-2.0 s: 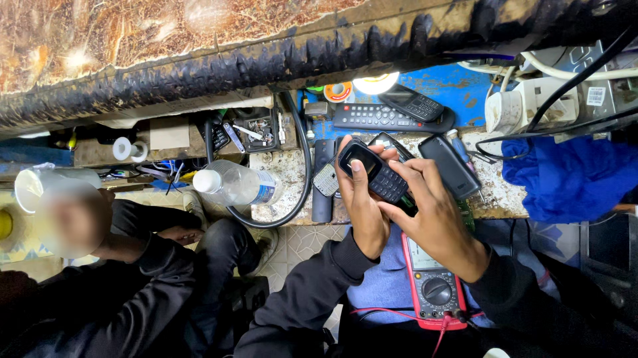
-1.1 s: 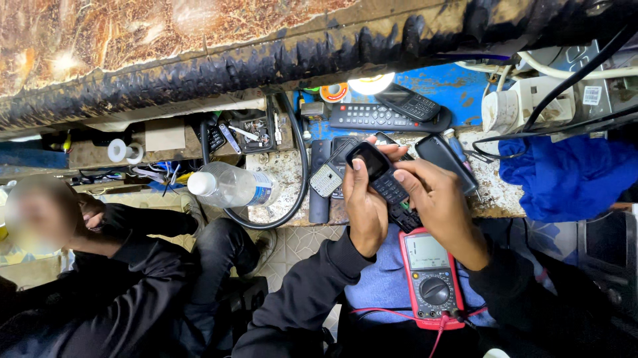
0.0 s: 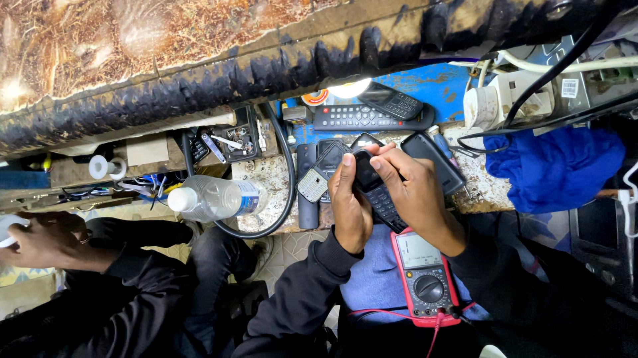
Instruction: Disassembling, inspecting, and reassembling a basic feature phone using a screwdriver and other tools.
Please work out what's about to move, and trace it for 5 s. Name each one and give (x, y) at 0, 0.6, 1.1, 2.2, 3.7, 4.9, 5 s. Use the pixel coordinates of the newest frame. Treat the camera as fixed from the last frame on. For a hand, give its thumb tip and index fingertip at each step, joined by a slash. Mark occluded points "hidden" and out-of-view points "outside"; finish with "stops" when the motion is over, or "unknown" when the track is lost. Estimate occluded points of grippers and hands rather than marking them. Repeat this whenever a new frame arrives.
black feature phone: (375, 187) (383, 179) (371, 167) (368, 159) (338, 159) (320, 160) (320, 161)
green-handled screwdriver: (390, 202) (390, 202) (390, 202) (390, 202) (390, 202) (393, 190) (415, 180)
left hand: (350, 154)/(375, 143) (365, 159)/(361, 148) (359, 157)/(347, 147) (363, 158)/(378, 128) (324, 152)/(363, 135) (305, 154)/(337, 132) (303, 153)/(336, 130)
right hand: (376, 150)/(371, 166) (387, 159)/(379, 182) (381, 164)/(369, 152) (374, 189)/(367, 173) (459, 153)/(462, 144) (390, 198)/(408, 199) (416, 190)/(430, 188)

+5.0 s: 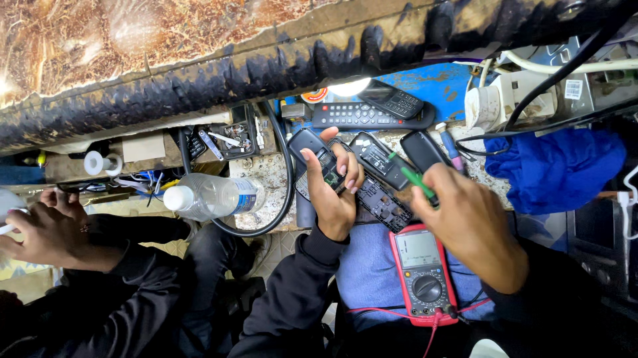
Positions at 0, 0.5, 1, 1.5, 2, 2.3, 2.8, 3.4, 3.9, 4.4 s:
black feature phone: (319, 159) (340, 159) (372, 162) (394, 164) (395, 163) (389, 164) (386, 164) stops
green-handled screwdriver: (416, 180) (466, 152) (470, 157) (477, 155) (495, 153) (488, 153) (490, 154) (483, 156) stops
left hand: (303, 151)/(336, 128) (334, 150)/(360, 133) (395, 167)/(398, 139) (416, 169)/(424, 143) (413, 165)/(426, 140) (408, 163)/(425, 144) (404, 163)/(421, 142) stops
right hand: (416, 190)/(431, 188) (474, 159)/(463, 147) (485, 166)/(475, 155) (497, 165)/(486, 154) (505, 164)/(491, 155) (503, 162)/(491, 153) (507, 164)/(495, 154) (501, 169)/(479, 159) (495, 167)/(477, 159) (497, 163)/(487, 152)

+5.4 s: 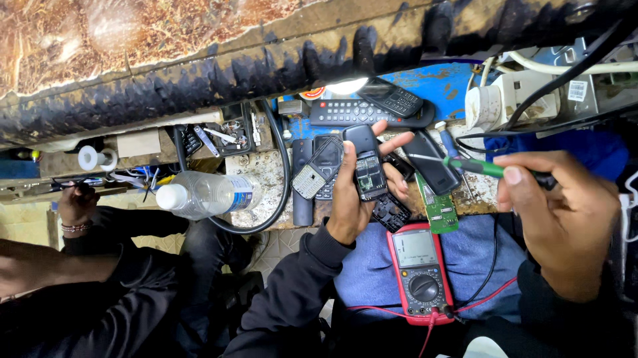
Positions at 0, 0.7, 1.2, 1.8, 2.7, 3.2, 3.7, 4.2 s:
black feature phone: (365, 162) (353, 160) (354, 160) (344, 160) (348, 163) (344, 163) (350, 163) (349, 164)
green-handled screwdriver: (488, 169) (441, 193) (436, 194) (421, 196) (429, 194) stops
left hand: (349, 144)/(385, 122) (335, 139)/(377, 119) (338, 141)/(377, 121) (327, 144)/(356, 117) (334, 147)/(361, 120) (324, 147)/(354, 120) (333, 148)/(363, 121) (331, 148)/(361, 122)
right hand: (514, 164)/(504, 161) (459, 195)/(448, 193) (452, 195)/(440, 193) (415, 199)/(439, 204) (427, 206)/(432, 189) (423, 199)/(430, 191) (421, 198)/(425, 187) (420, 197)/(431, 191)

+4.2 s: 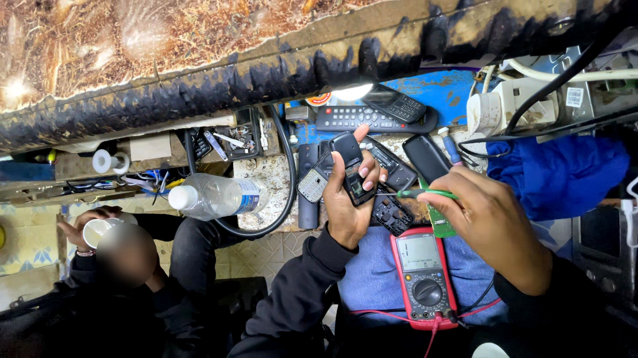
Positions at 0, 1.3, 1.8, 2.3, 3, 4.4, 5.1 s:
black feature phone: (354, 168) (364, 172) (383, 181) (390, 178) (392, 178) (377, 180) (381, 181)
green-handled screwdriver: (434, 194) (474, 159) (479, 166) (478, 171) (483, 171) (483, 170) (483, 164)
left hand: (337, 153)/(365, 127) (360, 155)/(385, 134) (388, 165)/(413, 148) (398, 165)/(423, 147) (398, 165)/(420, 143) (366, 158)/(409, 142) (383, 166)/(415, 145)
right hand: (423, 201)/(434, 195) (468, 159)/(469, 155) (471, 165)/(471, 162) (476, 168)/(474, 170) (483, 167)/(481, 171) (492, 161)/(489, 162) (494, 154)/(492, 158)

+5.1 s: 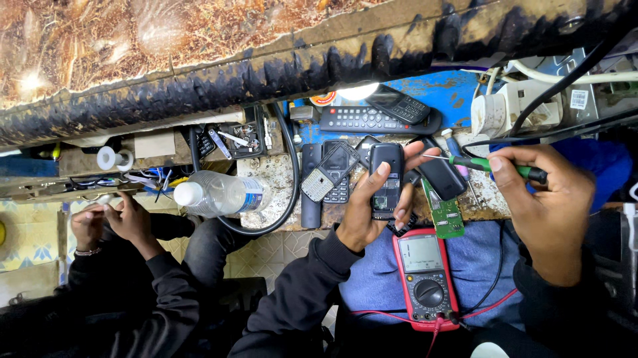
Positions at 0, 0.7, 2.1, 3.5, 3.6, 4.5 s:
black feature phone: (386, 181) (387, 181) (391, 180) (384, 169) stops
green-handled screwdriver: (488, 165) (483, 168) (502, 170) (457, 180) (454, 177) (456, 174)
left hand: (389, 165)/(421, 145) (385, 165)/(418, 142) (386, 162)/(406, 129) (391, 166)/(386, 129) (390, 163)/(383, 127) (394, 169)/(389, 134)
right hand: (500, 155)/(498, 159) (490, 165)/(490, 165) (513, 168)/(509, 167) (458, 191)/(457, 170) (458, 185)/(462, 172) (465, 175)/(471, 179)

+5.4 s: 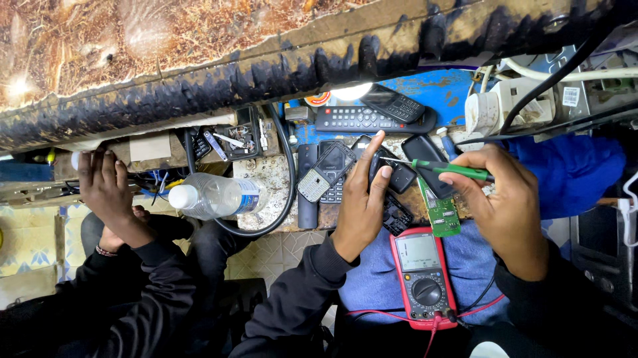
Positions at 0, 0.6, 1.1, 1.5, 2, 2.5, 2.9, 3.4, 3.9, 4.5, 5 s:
black feature phone: (376, 171) (373, 169) (373, 170) (373, 171) (367, 170) (370, 174) (372, 176) (391, 183) stops
green-handled screwdriver: (451, 169) (447, 170) (446, 168) (446, 169) (477, 165) (474, 165) (477, 165) (475, 171) stops
left hand: (386, 168)/(383, 135) (382, 165)/(379, 133) (384, 166)/(380, 134) (384, 166)/(381, 134) (373, 158)/(371, 129) (374, 159)/(379, 137) (378, 158)/(385, 138) (399, 163)/(419, 146) (394, 160)/(419, 142) (393, 160)/(424, 147) (395, 163)/(417, 140)
right hand: (443, 177)/(458, 168) (443, 174)/(451, 170) (444, 176)/(455, 163) (445, 177)/(455, 166) (477, 163)/(477, 162) (462, 158)/(461, 157) (465, 160)/(466, 158) (470, 164)/(471, 166) (473, 166)/(475, 167) (472, 166)/(473, 168) (476, 165)/(478, 166)

